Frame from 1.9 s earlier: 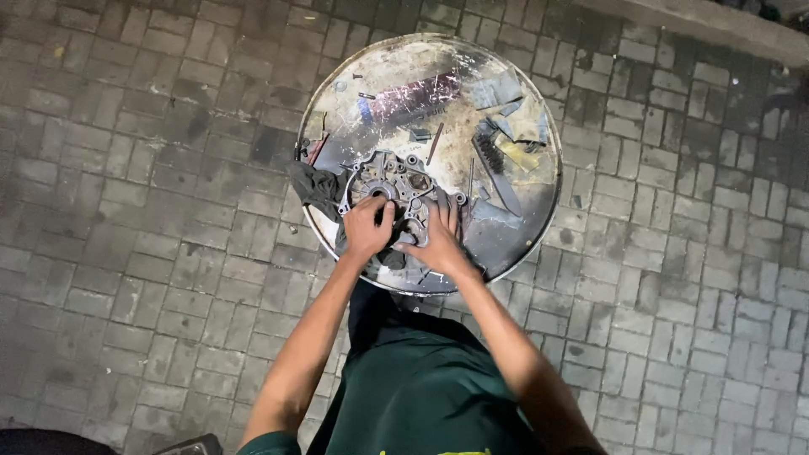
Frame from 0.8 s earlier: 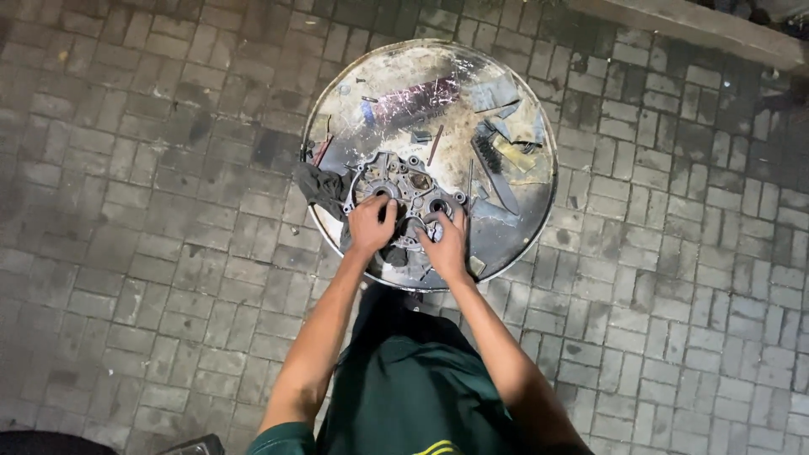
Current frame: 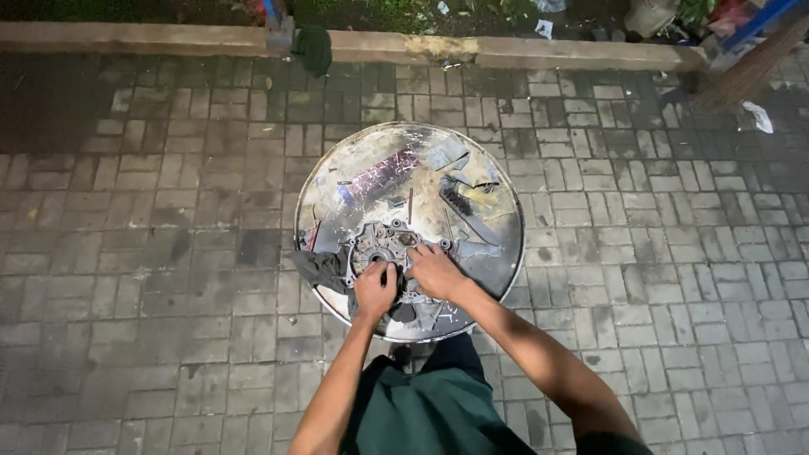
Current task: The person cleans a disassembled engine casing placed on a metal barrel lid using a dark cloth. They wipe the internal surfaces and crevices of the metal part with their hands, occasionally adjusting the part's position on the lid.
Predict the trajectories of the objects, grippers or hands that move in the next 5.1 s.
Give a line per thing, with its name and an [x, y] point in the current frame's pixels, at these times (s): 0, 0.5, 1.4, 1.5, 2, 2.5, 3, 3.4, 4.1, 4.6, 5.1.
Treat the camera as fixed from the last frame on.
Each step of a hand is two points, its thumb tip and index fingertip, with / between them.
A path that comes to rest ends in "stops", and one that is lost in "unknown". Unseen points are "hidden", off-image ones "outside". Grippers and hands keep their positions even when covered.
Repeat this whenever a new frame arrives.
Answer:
right hand: [415, 290]/[415, 279] [414, 288]/[406, 264] [428, 281]/[427, 276] [430, 289]/[436, 280] [418, 293]/[420, 285] [418, 292]/[419, 286] [412, 292]/[411, 285] [414, 290]/[414, 283] [424, 296]/[423, 291] stops

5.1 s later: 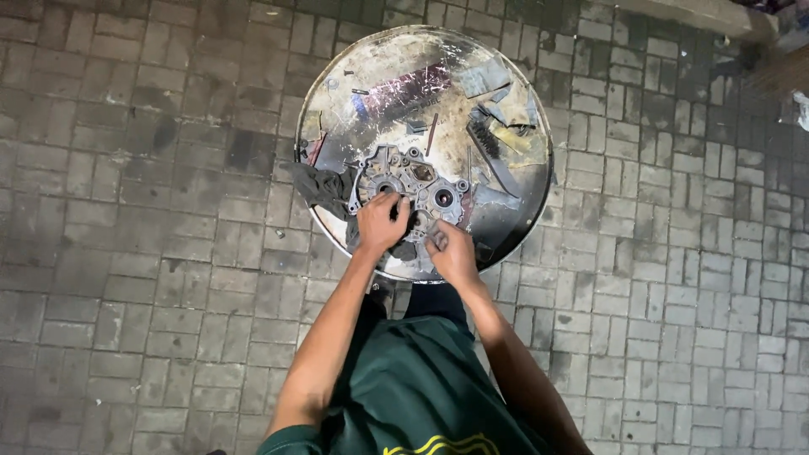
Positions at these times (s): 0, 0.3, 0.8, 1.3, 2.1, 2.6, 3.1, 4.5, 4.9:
right hand: [426, 242]/[428, 240] [420, 215]/[421, 210] [426, 239]/[428, 235] [425, 242]/[427, 222] [418, 231]/[416, 217] [417, 239]/[420, 228] [418, 236]/[419, 226] [419, 239]/[420, 232] [415, 239]/[420, 232]

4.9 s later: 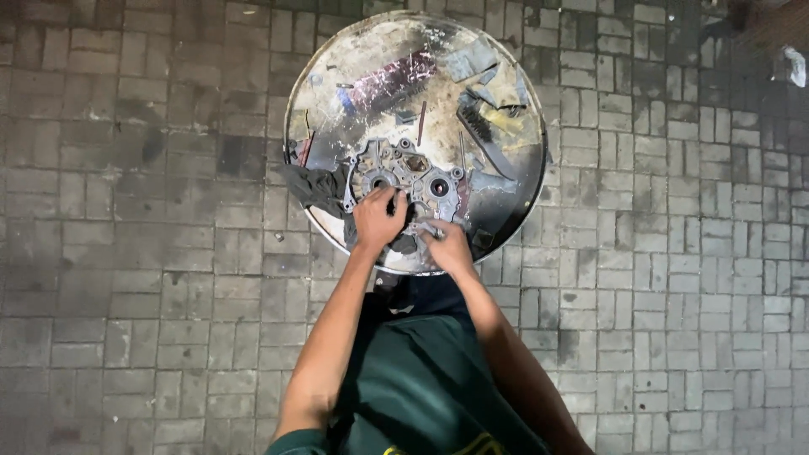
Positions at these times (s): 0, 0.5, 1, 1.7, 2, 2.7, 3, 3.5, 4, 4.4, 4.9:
right hand: [414, 234]/[418, 226] [419, 228]/[423, 220] [438, 222]/[443, 231] [420, 237]/[418, 242] [430, 234]/[425, 239] [415, 220]/[409, 240] [413, 222]/[415, 241] [408, 215]/[413, 233] [411, 216]/[416, 234] [413, 215]/[416, 235] [417, 225]/[419, 238]

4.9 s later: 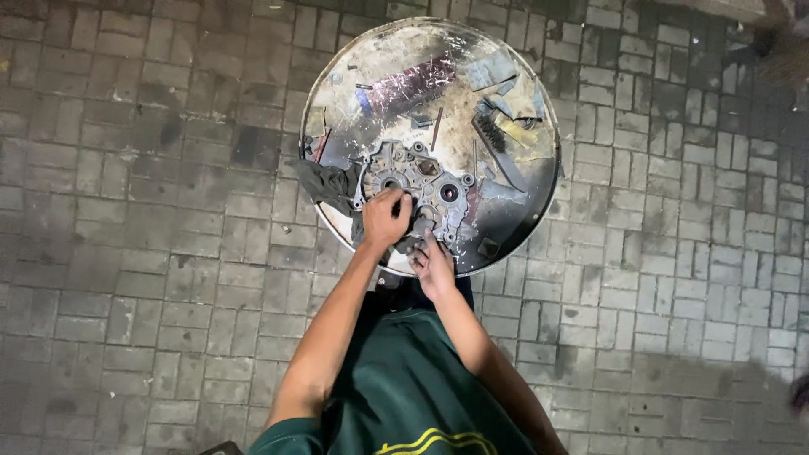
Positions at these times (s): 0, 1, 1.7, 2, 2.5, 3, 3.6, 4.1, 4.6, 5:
left hand: [410, 194]/[402, 211] [438, 224]/[434, 220] [409, 197]/[406, 195] [410, 199]/[406, 197] [410, 198]/[403, 198] [411, 201]/[404, 200] [411, 199]/[406, 199] [398, 191]/[400, 175] [375, 196]/[359, 182] [375, 195]/[361, 184]
right hand: [424, 227]/[426, 241] [434, 228]/[432, 230] [418, 229]/[419, 241] [420, 233]/[421, 240] [423, 233]/[422, 240] [418, 226]/[420, 236] [439, 239]/[443, 240] [428, 227]/[430, 217] [428, 221]/[434, 215] [422, 221]/[434, 217]

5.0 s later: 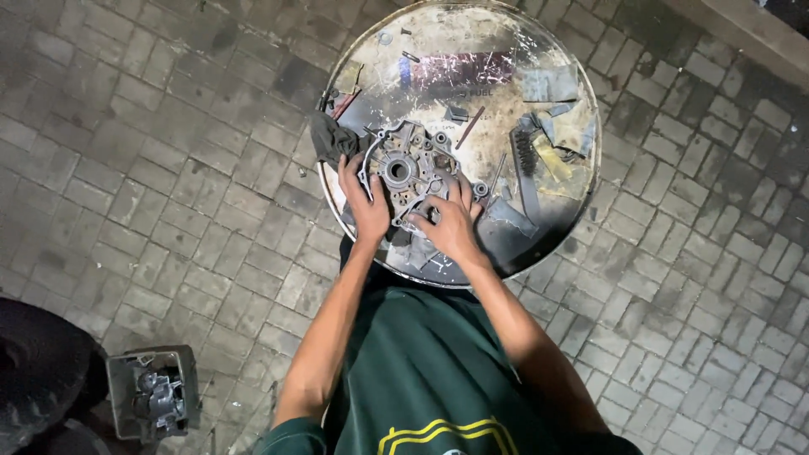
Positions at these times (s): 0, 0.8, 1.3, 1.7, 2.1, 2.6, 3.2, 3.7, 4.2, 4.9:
right hand: [411, 219]/[424, 219] [409, 214]/[424, 214] [412, 220]/[425, 219] [410, 220]/[423, 221] [408, 216]/[423, 215] [414, 197]/[427, 205] [422, 200]/[429, 207] [415, 196]/[422, 200] [413, 203]/[421, 207] [426, 193]/[434, 199]

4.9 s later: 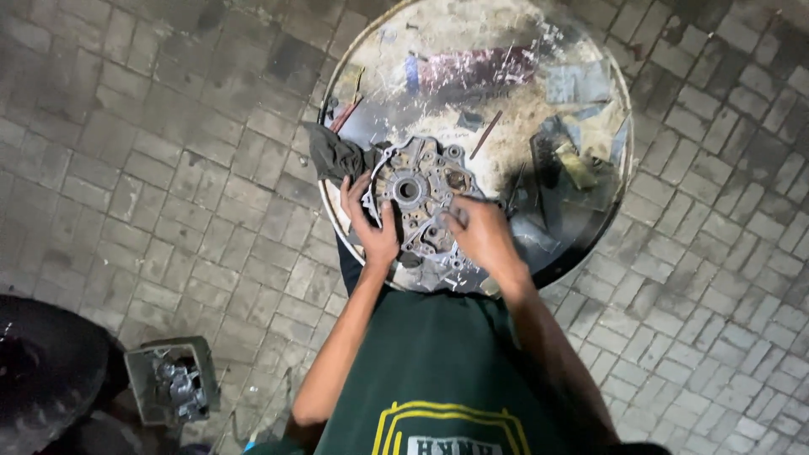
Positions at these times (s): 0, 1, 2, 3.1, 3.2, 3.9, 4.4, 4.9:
right hand: [441, 222]/[450, 227] [430, 223]/[432, 222] [427, 226]/[434, 223] [433, 230]/[447, 196] [427, 232]/[438, 199] [427, 227]/[446, 196] [442, 224]/[497, 158] [424, 225]/[475, 159]

